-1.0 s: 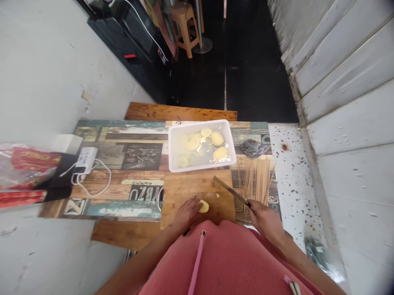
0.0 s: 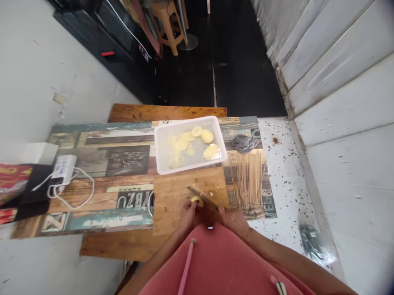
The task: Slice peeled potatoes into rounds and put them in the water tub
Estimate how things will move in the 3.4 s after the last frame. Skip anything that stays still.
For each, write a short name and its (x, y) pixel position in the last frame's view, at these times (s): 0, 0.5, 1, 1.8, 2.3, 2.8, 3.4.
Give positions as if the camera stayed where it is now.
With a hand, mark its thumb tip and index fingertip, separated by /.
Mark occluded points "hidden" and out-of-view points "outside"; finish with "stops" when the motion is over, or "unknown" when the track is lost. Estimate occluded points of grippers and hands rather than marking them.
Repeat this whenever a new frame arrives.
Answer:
cleaver with wooden handle: (206, 200) (207, 209) (208, 210) (208, 210) (208, 210) (205, 205) (209, 211)
right hand: (223, 216)/(220, 210) (225, 222)/(220, 217) (226, 222)/(223, 221) (228, 223)/(225, 224) (228, 223)/(225, 223) (222, 217)/(220, 214) (229, 224)/(226, 225)

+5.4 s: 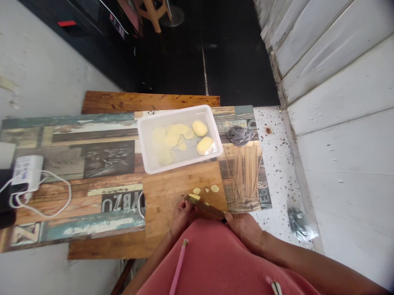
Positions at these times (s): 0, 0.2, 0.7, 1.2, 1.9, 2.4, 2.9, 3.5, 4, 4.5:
right hand: (230, 222)/(227, 222) (230, 223)/(226, 222) (223, 216)/(221, 213) (230, 223)/(227, 223) (228, 221)/(226, 220) (229, 225)/(227, 224) (225, 218)/(223, 215) stops

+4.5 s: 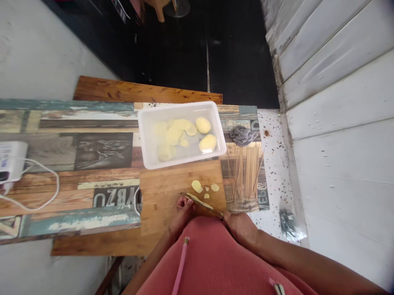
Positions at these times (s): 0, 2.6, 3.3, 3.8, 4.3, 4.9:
cleaver with wooden handle: hidden (203, 197) (211, 204) (205, 202) (203, 197) (210, 202)

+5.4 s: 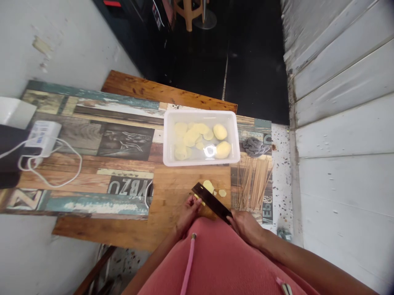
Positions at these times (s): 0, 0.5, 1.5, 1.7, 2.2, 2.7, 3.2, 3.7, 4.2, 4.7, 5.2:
cleaver with wooden handle: (214, 203) (212, 202) (205, 199) (203, 197) (200, 196) (198, 195) (197, 195) (195, 194) (202, 171) (225, 157) (231, 164)
peeled potato chunk: (198, 197) (198, 197) hidden hidden (197, 198) (197, 198) (198, 199) (197, 199) (195, 203) (187, 159) hidden
right hand: (228, 217)/(229, 219) (224, 215)/(226, 218) (218, 212)/(219, 213) (216, 210)/(217, 211) (215, 210)/(215, 207) (212, 208)/(213, 207) (210, 206)/(211, 203) (208, 206)/(210, 203) (215, 188)/(217, 187) (235, 175)/(235, 177) (246, 180)/(246, 173)

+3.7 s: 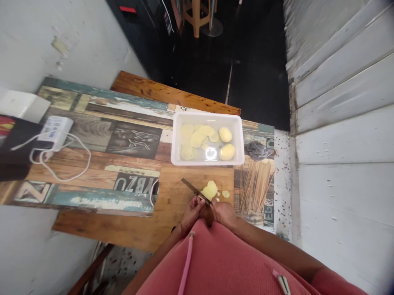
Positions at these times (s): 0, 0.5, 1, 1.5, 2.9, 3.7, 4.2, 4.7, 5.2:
cleaver with wooden handle: (199, 194) (208, 172) (231, 158) (236, 165) (243, 173) (247, 160) (224, 186) (255, 204) (276, 206)
peeled potato chunk: (201, 199) (199, 203) (195, 159) hidden hidden hidden hidden hidden hidden
left hand: (203, 200)/(199, 207) (199, 203)/(195, 208) (199, 162)/(196, 160) (203, 197)/(218, 186) unknown
right hand: (211, 206)/(212, 204) (220, 188)/(222, 188) (240, 176)/(239, 178) (250, 182)/(250, 175) (252, 189)/(254, 183) (259, 171)/(254, 170) (238, 188)/(235, 187) (269, 219)/(273, 226) (286, 226)/(293, 236)

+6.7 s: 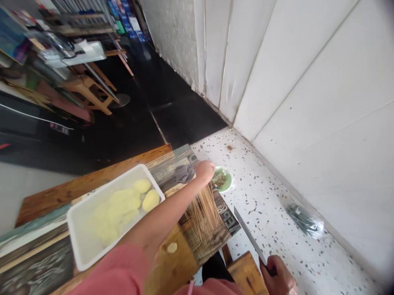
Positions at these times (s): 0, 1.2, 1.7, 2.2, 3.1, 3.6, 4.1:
cleaver with wooden handle: (252, 240) (212, 221) (211, 224) (211, 228) (176, 237) (165, 262) (166, 261)
whole peeled potato: (151, 200) (151, 200) (153, 195) (147, 211) (135, 248) (151, 264) hidden
left hand: (216, 169)/(216, 172) (134, 238)/(141, 233) (162, 201)/(154, 191) unknown
right hand: (260, 260)/(271, 274) (220, 235)/(231, 239) unknown

